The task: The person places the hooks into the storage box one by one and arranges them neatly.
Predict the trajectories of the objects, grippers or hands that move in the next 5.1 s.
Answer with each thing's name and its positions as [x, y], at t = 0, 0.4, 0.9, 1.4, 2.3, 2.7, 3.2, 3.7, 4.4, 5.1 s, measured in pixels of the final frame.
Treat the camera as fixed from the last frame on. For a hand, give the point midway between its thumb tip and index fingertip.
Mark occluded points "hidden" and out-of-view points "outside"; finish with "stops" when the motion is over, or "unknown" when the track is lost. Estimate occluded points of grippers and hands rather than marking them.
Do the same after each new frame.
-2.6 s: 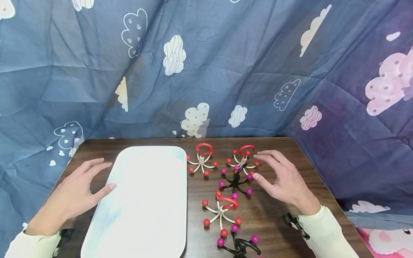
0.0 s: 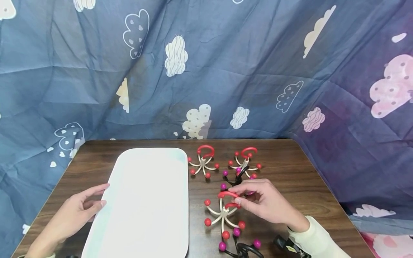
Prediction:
cream multi-prong hook with red top and red balls: [224, 213] [222, 206] [215, 194] [200, 182] [173, 166] [161, 163] [154, 160] [147, 164] [141, 167] [141, 167]
right hand: [238, 198] [238, 191] [232, 177] [213, 161] [179, 147] [165, 145] [156, 143] [150, 146] [143, 153] [149, 145]

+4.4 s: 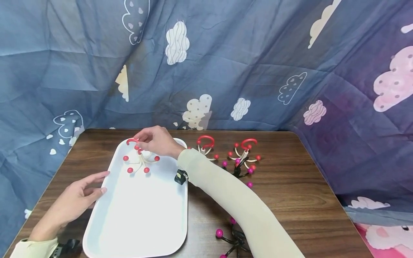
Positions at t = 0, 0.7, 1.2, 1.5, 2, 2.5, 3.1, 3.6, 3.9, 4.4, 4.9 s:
black multi-prong hook with magenta balls: [237, 243] [237, 243] [237, 243] [237, 243] [237, 243] [237, 243] [237, 243] [238, 243] [235, 240] [232, 228] [224, 208]
right hand: [143, 143] [149, 135] [161, 143] [175, 159] [210, 187] [241, 213] [253, 242] [252, 235] [248, 233] [247, 221] [239, 196]

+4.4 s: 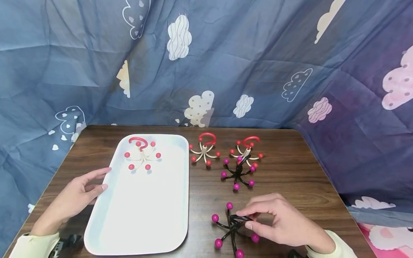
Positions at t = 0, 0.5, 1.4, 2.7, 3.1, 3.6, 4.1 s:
black multi-prong hook with magenta balls: [233, 227] [225, 207] [209, 179] [178, 153] [173, 150] [168, 149] [167, 151]
right hand: [248, 220] [241, 196] [221, 164] [184, 133] [175, 128] [170, 130] [167, 132]

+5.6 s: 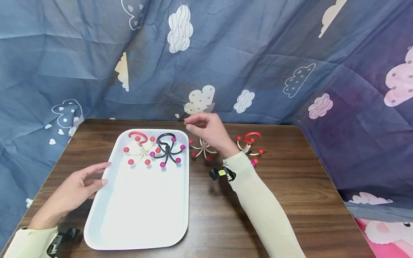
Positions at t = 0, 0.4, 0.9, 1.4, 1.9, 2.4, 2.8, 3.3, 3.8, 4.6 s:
cream multi-prong hook with red top and red balls: [204, 146] [204, 146] [205, 145] [205, 146] [206, 146] [204, 144] [205, 143] [202, 145] [194, 150] [178, 158]
right hand: [192, 125] [209, 124] [215, 130] [215, 131] [214, 131] [212, 129] [213, 126] [208, 126] [199, 129] [180, 136]

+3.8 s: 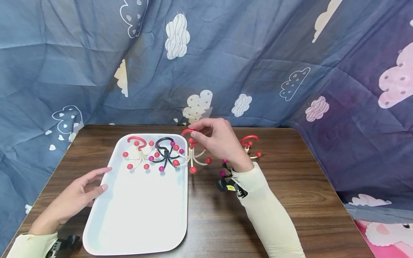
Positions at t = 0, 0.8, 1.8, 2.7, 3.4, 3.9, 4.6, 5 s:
cream multi-prong hook with red top and red balls: [191, 153] [175, 161] [147, 173] [137, 176] stops
right hand: [197, 132] [178, 140] [146, 155] [135, 160] [135, 160] [136, 157] [151, 154] [169, 150]

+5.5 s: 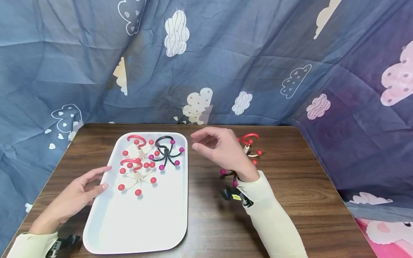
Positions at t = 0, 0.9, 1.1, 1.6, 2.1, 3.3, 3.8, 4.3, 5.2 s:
black multi-prong hook with magenta balls: [237, 168] [237, 168] [237, 168] [238, 167] [238, 168] [234, 163] [229, 159] [223, 158] [194, 160]
right hand: [199, 142] [249, 145] [250, 150] [251, 155] [253, 157] [247, 149] [241, 144] [233, 141] [199, 141]

